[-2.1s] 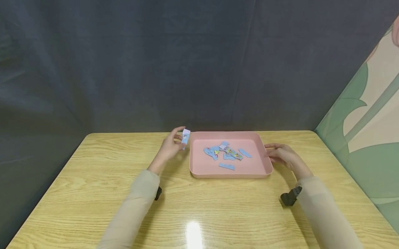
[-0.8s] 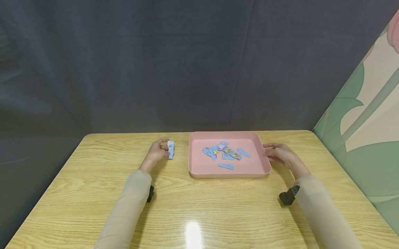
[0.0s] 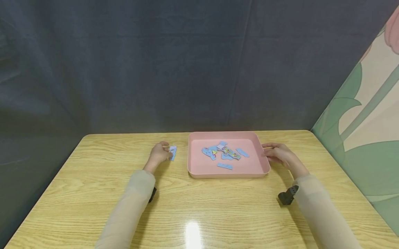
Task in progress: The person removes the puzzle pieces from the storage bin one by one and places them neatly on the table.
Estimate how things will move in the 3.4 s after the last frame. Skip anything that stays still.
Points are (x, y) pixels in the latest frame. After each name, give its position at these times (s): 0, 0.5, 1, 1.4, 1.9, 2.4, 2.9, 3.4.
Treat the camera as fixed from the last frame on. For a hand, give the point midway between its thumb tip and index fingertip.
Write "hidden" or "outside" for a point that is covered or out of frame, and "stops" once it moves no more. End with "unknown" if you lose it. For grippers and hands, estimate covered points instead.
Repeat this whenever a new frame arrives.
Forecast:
narrow plain blue puzzle piece: (225, 166) (225, 166) (225, 166) (225, 166) (225, 166) (227, 166) (227, 167) (212, 157)
left hand: (175, 149) (200, 145) (220, 157) (227, 163) (229, 166) (230, 168) (230, 168) (223, 157)

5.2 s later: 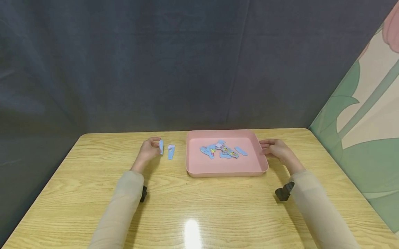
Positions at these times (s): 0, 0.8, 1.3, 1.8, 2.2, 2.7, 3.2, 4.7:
short blue puzzle piece with dark spot: (204, 149) (204, 149) (204, 149) (204, 149) (204, 149) (204, 149) (206, 150) (190, 132)
left hand: (165, 145) (164, 150) (172, 141) (201, 139) (210, 146) (211, 147) (212, 149) (193, 132)

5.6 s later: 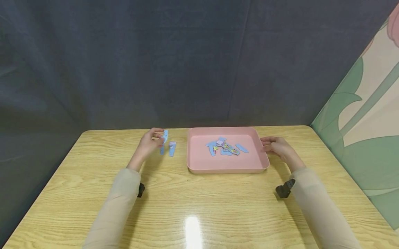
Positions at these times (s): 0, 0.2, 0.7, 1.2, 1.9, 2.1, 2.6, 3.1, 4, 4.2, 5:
short blue puzzle piece with dark spot: (165, 136) (160, 138) (154, 143) (153, 147) (153, 149) stops
left hand: (168, 135) (164, 136) (157, 142) (157, 146) (156, 149) (155, 148) (163, 141) (188, 135) (213, 146) (215, 146) (218, 150)

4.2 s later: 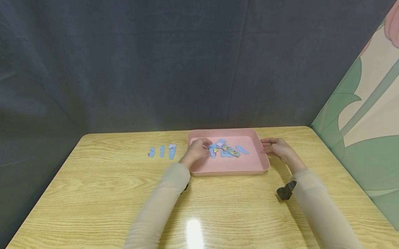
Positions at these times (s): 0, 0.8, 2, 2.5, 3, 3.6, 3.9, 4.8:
blue puzzle piece with yellow and red tab: (213, 151) (213, 151) (213, 144) (195, 139) (172, 137) (150, 141) (144, 144) (140, 151)
left hand: (215, 148) (218, 152) (215, 142) (198, 136) (175, 134) (152, 139) (145, 142) (141, 150)

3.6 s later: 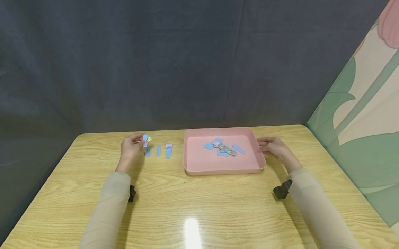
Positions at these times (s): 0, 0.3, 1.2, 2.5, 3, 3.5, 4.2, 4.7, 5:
blue puzzle piece with yellow and red tab: (147, 140) (140, 144) (136, 151) stops
left hand: (148, 138) (142, 142) (137, 150) (176, 137) (203, 139) (212, 136) (218, 137) (220, 138) (220, 141)

